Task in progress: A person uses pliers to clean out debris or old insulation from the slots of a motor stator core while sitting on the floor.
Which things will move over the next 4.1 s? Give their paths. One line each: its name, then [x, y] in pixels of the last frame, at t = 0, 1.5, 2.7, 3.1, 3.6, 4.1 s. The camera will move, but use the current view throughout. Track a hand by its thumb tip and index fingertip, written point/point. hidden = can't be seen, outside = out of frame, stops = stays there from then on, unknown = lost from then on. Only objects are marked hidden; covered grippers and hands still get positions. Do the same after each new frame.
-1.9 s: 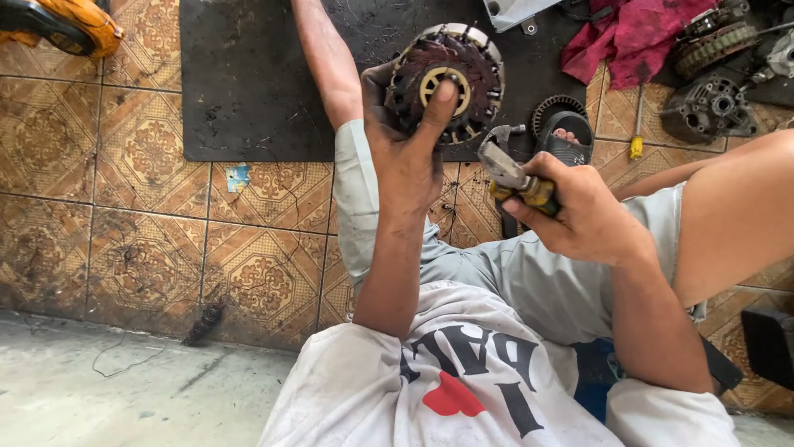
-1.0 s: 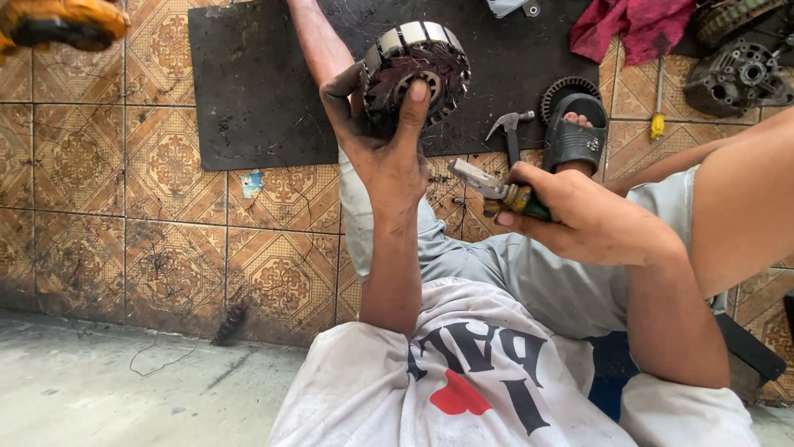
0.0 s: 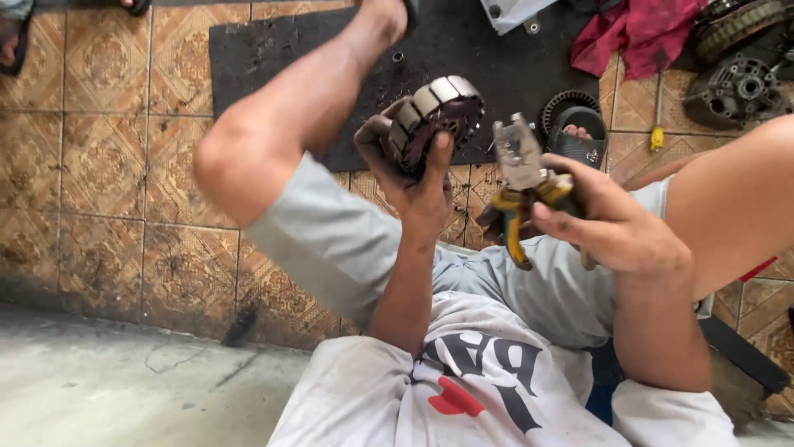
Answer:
round motor stator with copper windings: [437, 122] [445, 123] [436, 131] [435, 152] [422, 219] [442, 194]
pliers with yellow and green handles: [531, 186] [535, 182] [515, 195] [542, 186] [556, 189] [559, 199]
left hand: [438, 128]/[390, 128] [444, 141]/[398, 119] [426, 148]/[382, 108] [442, 179]/[403, 127] [386, 250]/[429, 178] [471, 231]/[425, 170]
right hand: [516, 211]/[518, 196] [531, 204]/[519, 195] [516, 223]/[505, 203] [542, 215]/[538, 197] [551, 217]/[553, 191] [550, 222]/[550, 185]

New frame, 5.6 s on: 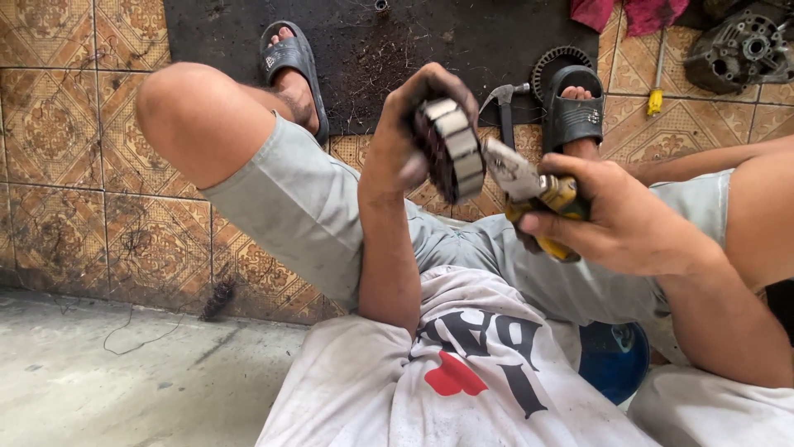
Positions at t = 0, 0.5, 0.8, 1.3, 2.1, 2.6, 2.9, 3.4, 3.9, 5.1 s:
round motor stator with copper windings: [448, 149] [466, 104] [499, 158] [463, 184] [458, 100] [461, 90] [461, 92] [464, 90] [461, 89] [446, 69]
pliers with yellow and green handles: [536, 194] [536, 167] [616, 136] [613, 144] [572, 155] [537, 131] [545, 126] [542, 133] [534, 149] [579, 117]
left hand: [478, 180]/[464, 64] [452, 197]/[483, 69] [453, 227]/[508, 97] [412, 264]/[500, 147] [394, 234]/[473, 98] [466, 217]/[500, 64] [495, 196]/[488, 47] [526, 151]/[459, 33] [522, 143]/[449, 31] [490, 86]/[437, 29]
right hand: [545, 183]/[569, 149] [538, 164]/[555, 131] [585, 155]/[594, 123] [595, 169]/[592, 137] [571, 176]/[573, 124] [552, 158]/[556, 117] [556, 150]/[559, 117] [564, 153]/[562, 135] [520, 168]/[545, 148] [571, 142]/[556, 111]

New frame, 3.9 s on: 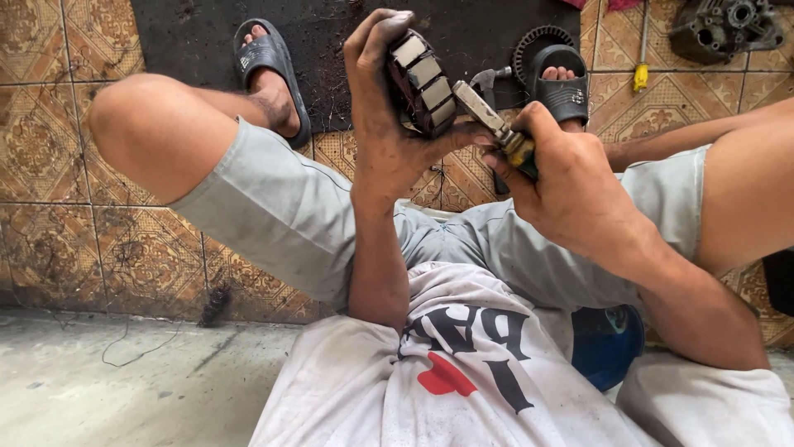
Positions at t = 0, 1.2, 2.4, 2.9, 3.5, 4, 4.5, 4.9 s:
round motor stator with copper windings: [419, 83] [406, 62] [475, 65] [428, 51] [429, 50] [435, 50] [436, 50] [431, 59]
pliers with yellow and green handles: [506, 139] [546, 104] [588, 40] [517, 110] [508, 111] [512, 114] [506, 114] [504, 120]
left hand: [488, 135]/[400, 22] [452, 77]/[394, 20] [467, 74]/[440, 30] [434, 65]/[387, 19] [439, 70]/[394, 33] [447, 72]/[411, 36] [440, 77]/[407, 34] [435, 81]/[399, 43]
right hand: [493, 159]/[518, 137] [538, 131]/[524, 99] [546, 58]/[580, 44] [506, 132]/[531, 130] [496, 125]/[511, 127] [502, 127]/[516, 130] [492, 132]/[512, 132] [486, 136]/[502, 132]

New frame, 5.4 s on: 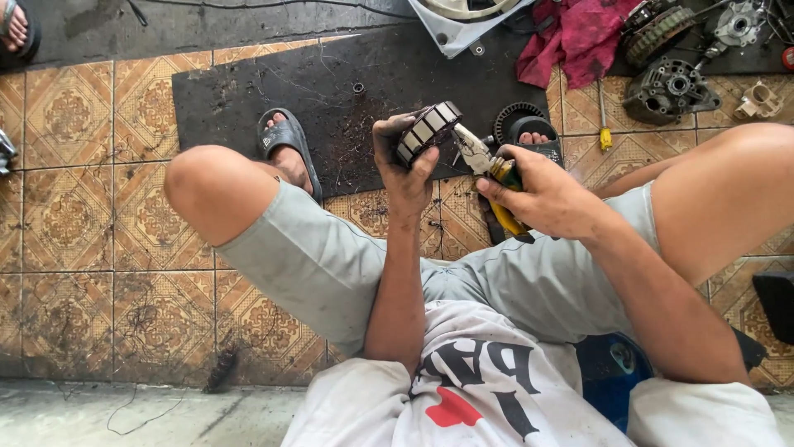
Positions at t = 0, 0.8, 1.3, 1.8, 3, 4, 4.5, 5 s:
left hand: [434, 150]/[405, 129] [430, 144]/[406, 119] [406, 133]/[406, 111] [413, 139]/[400, 118] [425, 130]/[408, 119] [440, 130]/[417, 115] [427, 131]/[394, 105] [414, 130]/[371, 108]
right hand: [477, 184]/[490, 179] [469, 192]/[484, 190] [473, 205]/[482, 205] [480, 179]/[490, 175] [474, 176]/[485, 149] [465, 178]/[478, 163] [466, 166]/[481, 147] [469, 148]/[493, 124]

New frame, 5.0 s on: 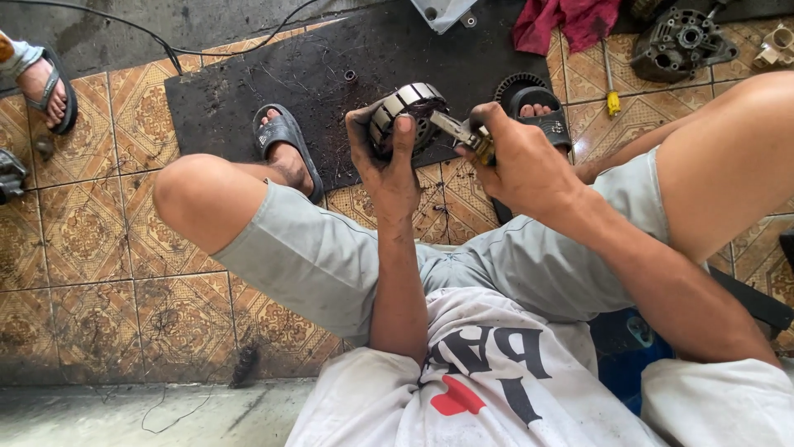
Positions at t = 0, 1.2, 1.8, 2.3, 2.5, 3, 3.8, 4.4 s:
pliers with yellow and green handles: [474, 142] [469, 155] [480, 152] [493, 131] [471, 157] [480, 154] [485, 143] [476, 153]
left hand: [393, 119]/[351, 98] [411, 125]/[388, 114] [425, 131]/[397, 117] [384, 120]/[371, 117] [408, 118]/[389, 112] [426, 122]/[399, 113] [429, 122]/[402, 114] [421, 116]/[400, 108]
right hand: [453, 132]/[476, 104] [450, 165]/[451, 160] [443, 163]/[462, 156] [461, 152]/[477, 144] [445, 163]/[447, 158] [451, 156]/[458, 158] [462, 144]/[468, 125] [454, 144]/[450, 148]

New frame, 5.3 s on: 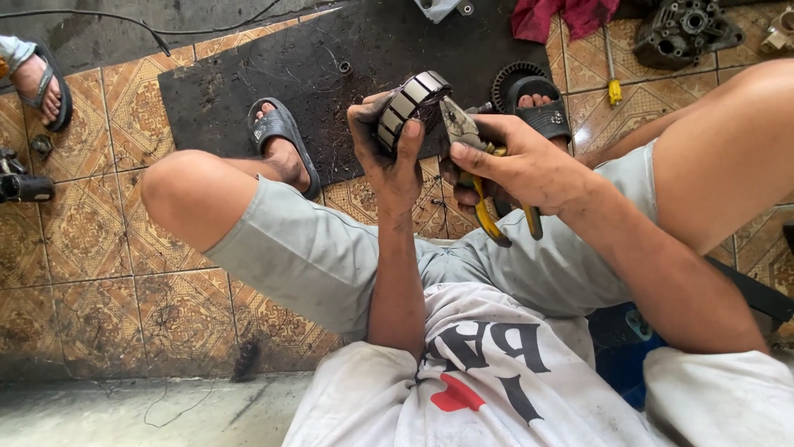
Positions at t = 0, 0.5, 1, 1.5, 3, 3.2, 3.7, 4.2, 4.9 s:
round motor stator with copper windings: [412, 112] [413, 129] [388, 111] [372, 104] [377, 114] [373, 111] [380, 111] [355, 129] [370, 125]
pliers with yellow and green handles: [476, 155] [500, 140] [494, 130] [480, 125] [452, 121] [450, 125] [451, 131] [522, 88] [465, 117]
left hand: [417, 121]/[394, 114] [362, 131]/[394, 102] [359, 122]/[342, 105] [367, 102]/[336, 91] [402, 114]/[362, 107] [385, 115]/[353, 111] [382, 103]/[345, 91] [314, 131]/[351, 106] [359, 127]/[329, 106]
right hand: [447, 147]/[452, 160] [506, 120]/[482, 116] [464, 140]/[480, 100] [471, 134]/[481, 115] [439, 142]/[460, 137] [440, 143]/[454, 153] [444, 153]/[460, 160] [537, 91]/[498, 108] [453, 133]/[460, 142]

